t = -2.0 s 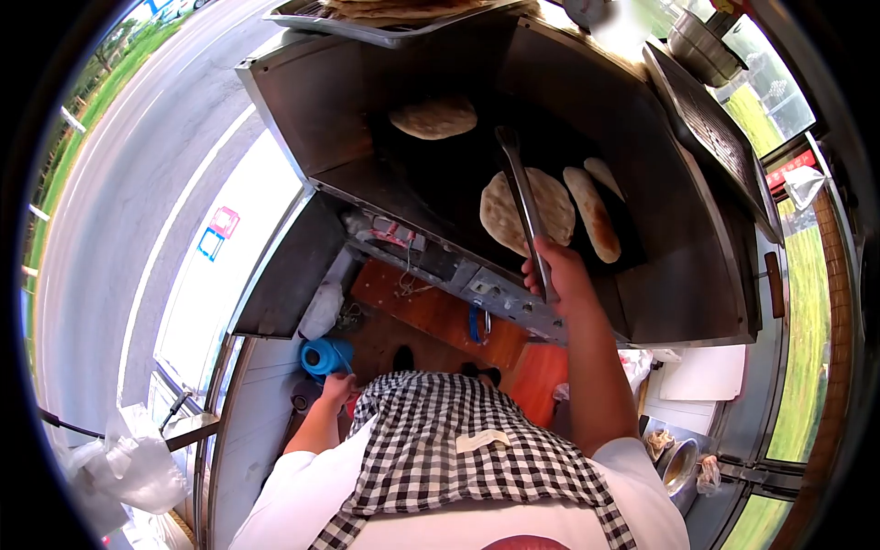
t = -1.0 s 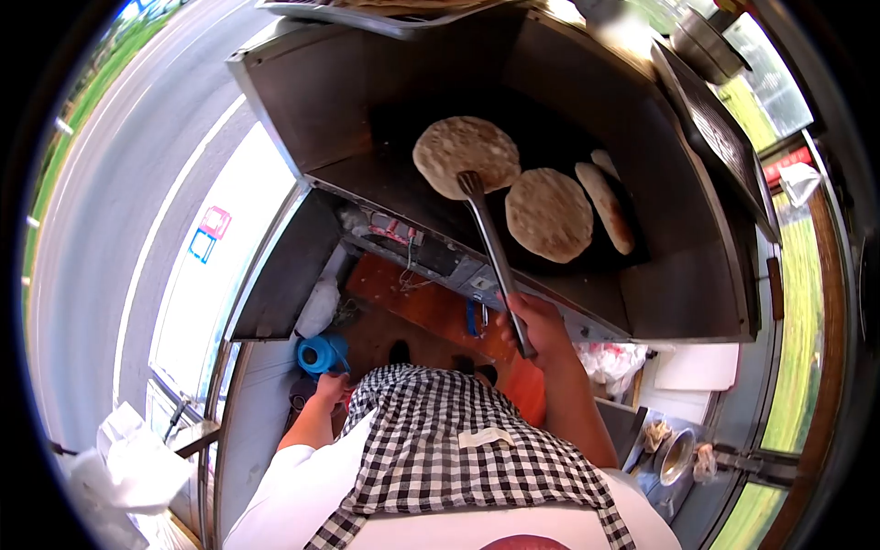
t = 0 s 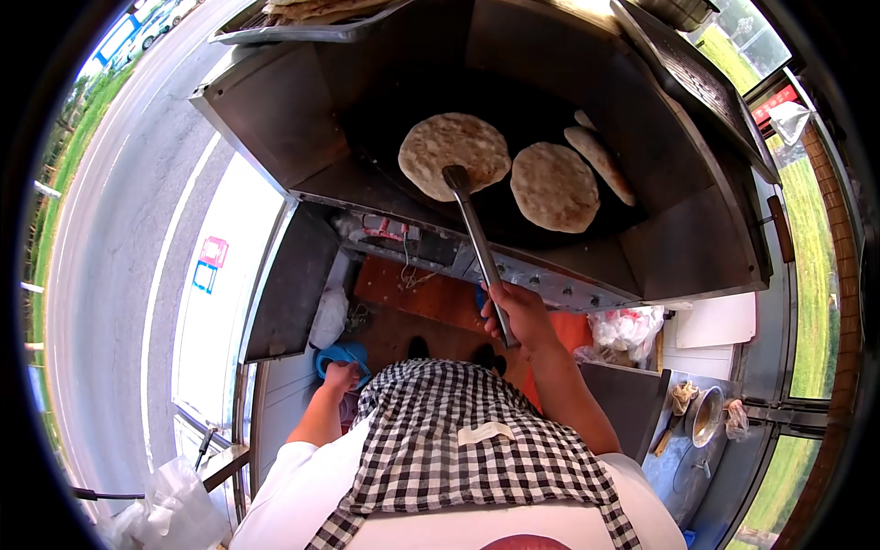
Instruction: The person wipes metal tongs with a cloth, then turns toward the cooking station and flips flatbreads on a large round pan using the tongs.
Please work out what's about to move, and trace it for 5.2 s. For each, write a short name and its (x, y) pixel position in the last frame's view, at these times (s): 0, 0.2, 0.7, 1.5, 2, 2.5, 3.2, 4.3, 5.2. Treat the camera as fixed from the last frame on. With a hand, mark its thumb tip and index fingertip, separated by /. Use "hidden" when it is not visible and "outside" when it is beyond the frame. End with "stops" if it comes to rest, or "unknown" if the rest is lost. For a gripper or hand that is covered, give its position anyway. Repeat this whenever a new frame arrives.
metal tongs: (480, 252) (485, 256) (522, 282) (559, 274) (571, 266) (568, 246) (521, 206) (473, 135) (480, 226)
round flatbread: (454, 155) (457, 159) (580, 173) stops
long pale flatbread: hidden hidden hidden (403, 96) (403, 96) (403, 96) (403, 96) (403, 96) (413, 165)
left hand: (355, 361)/(356, 370) (358, 358)/(359, 370) (365, 366)/(364, 374) (386, 368)/(384, 376) (399, 375)/(399, 384) (409, 391)/(409, 398) (377, 380)/(379, 386) (378, 396)/(381, 400) (368, 377)/(370, 383)
right hand: (496, 287)/(485, 291) (501, 298)/(490, 300) (542, 336)/(533, 342) (579, 328)/(565, 335) (595, 324)/(578, 324) (600, 307)/(576, 305) (549, 253)/(528, 257) (482, 139)/(479, 154) (507, 262)/(495, 270)

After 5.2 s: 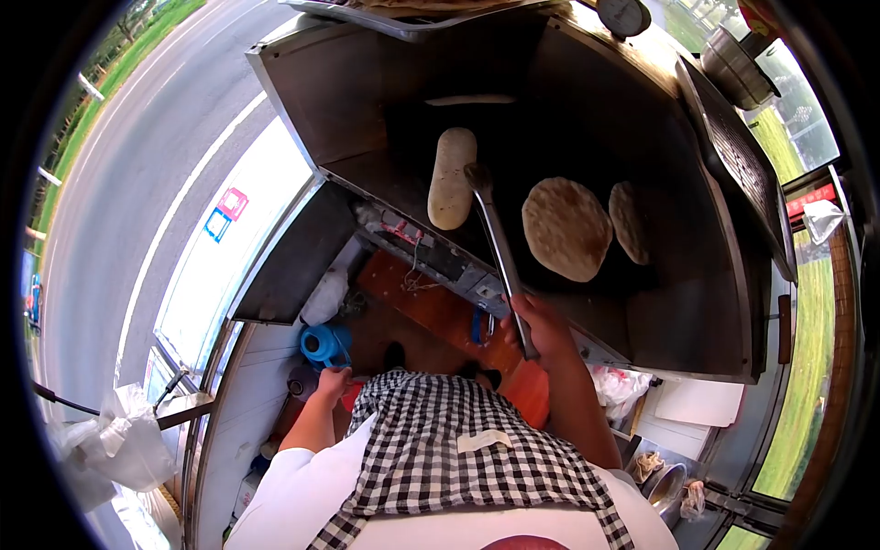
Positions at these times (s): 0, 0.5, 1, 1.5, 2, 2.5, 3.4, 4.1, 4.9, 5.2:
metal tongs: (500, 256) (513, 253) (530, 275) (538, 283) (550, 299) (550, 300) (535, 251) (524, 202) (510, 273) (475, 269)
long pale flatbread: (452, 177) (479, 182) (510, 195) (527, 205) (536, 215) (552, 224) (551, 225) (611, 237) stops
long pale flatbread: (470, 99) (470, 99) (470, 99) (470, 99) (470, 99) (470, 99) (470, 99) (470, 99) (470, 173) (469, 178)
right hand: (518, 297)/(503, 302) (525, 285)/(510, 286) (534, 310)/(522, 309) (538, 319)/(528, 318) (543, 350)/(534, 351) (547, 345)/(533, 343) (540, 271)/(525, 275) (528, 214)/(519, 231) (519, 308)/(508, 309) (486, 301)/(476, 308)

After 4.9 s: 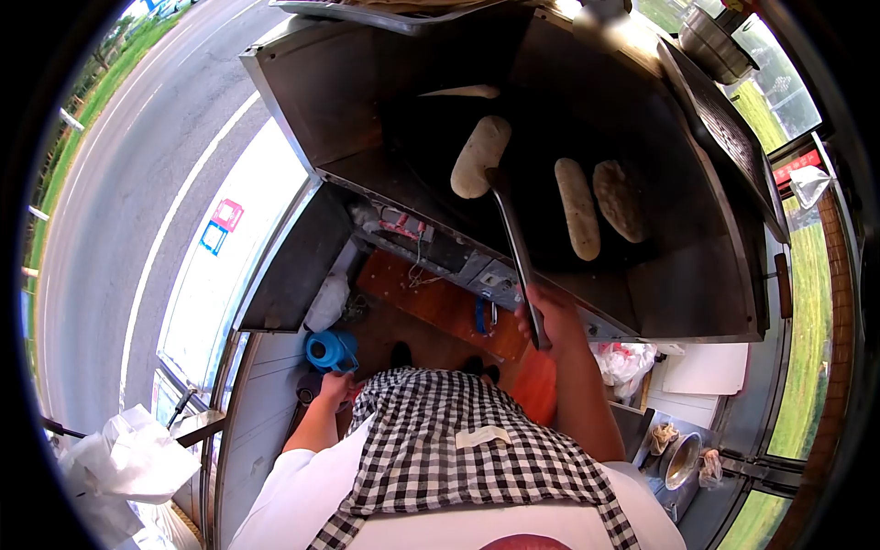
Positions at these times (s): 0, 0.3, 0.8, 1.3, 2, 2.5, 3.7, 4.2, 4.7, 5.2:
metal tongs: (517, 254) (483, 253) (524, 236) (529, 289) (544, 264) (553, 263) (493, 248) (482, 247) (477, 239) (493, 252)
long pale flatbread: (480, 155) (479, 159) (478, 161) (512, 187) (596, 215) (607, 215) (611, 208) stops
long flatbread with browned patch: (462, 92) (462, 92) (462, 92) (462, 92) (462, 92) (462, 92) (462, 92) (462, 92) (468, 138) (475, 145)
right hand: (529, 287)/(518, 291) (497, 283)/(487, 292) (533, 264)/(520, 272) (538, 329)/(524, 328) (535, 293)/(522, 291) (545, 288)/(530, 289) (507, 294)/(491, 302) (494, 289)/(479, 295) (486, 282)/(474, 289) (498, 285)/(486, 288)

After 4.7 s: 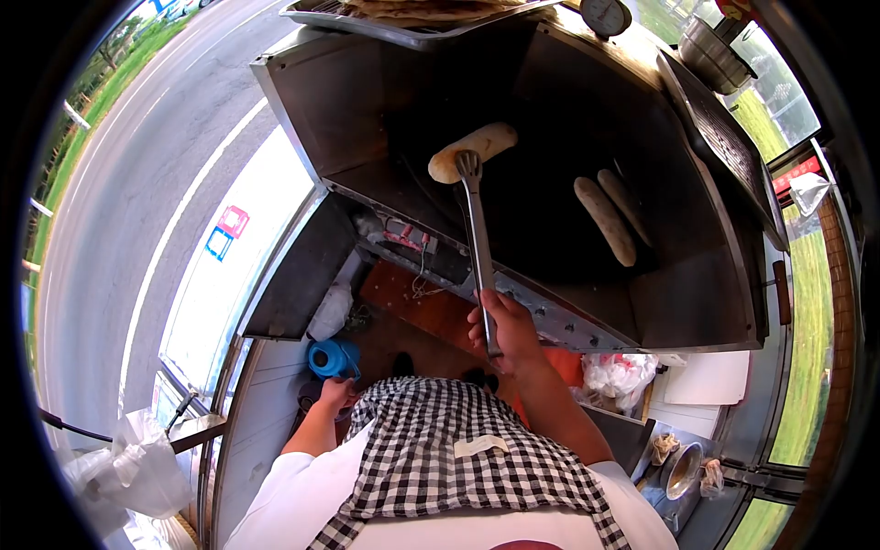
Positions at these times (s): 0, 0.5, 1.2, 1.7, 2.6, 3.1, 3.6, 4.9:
metal tongs: (480, 250) (495, 263) (498, 273) (529, 264) (535, 276) (557, 298) (584, 307) (539, 309)
long flatbread with browned patch: (472, 151) (478, 159) (503, 170) (531, 170) (538, 182) (582, 205) (613, 220) (644, 228)
left hand: (352, 377)/(352, 386) (351, 376)/(352, 385) (348, 373)/(349, 379) (350, 370)/(350, 378) (354, 368)/(353, 376) (356, 368)/(354, 375) (360, 366)/(358, 373) (370, 369)/(369, 378)
right hand: (488, 292)/(476, 300) (500, 296)/(488, 299) (500, 310)/(488, 311) (543, 297)/(514, 291) (544, 310)/(521, 308) (553, 334)/(539, 331) (577, 340)/(565, 347) (549, 367)/(539, 369)

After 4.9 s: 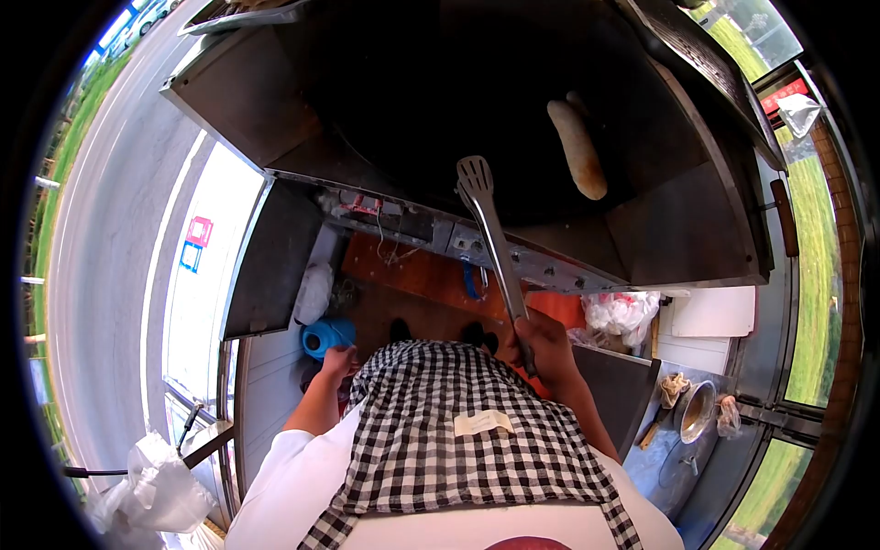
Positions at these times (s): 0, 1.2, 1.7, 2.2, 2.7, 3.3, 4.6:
metal tongs: (499, 258) (514, 267) (526, 296) (519, 302) (527, 308) (540, 309) (475, 318)
left hand: (354, 345)/(356, 354) (354, 352)/(354, 359) (356, 351)/(356, 357) (355, 351)/(356, 359) (356, 351)/(357, 358) (358, 351)/(357, 358) (418, 233)/(421, 240)
right hand: (519, 322)/(510, 325) (532, 327)/(523, 333) (546, 353)/(537, 352) (540, 350)/(531, 350) (545, 357)/(536, 359) (556, 356)/(545, 356) (523, 393)/(519, 378)

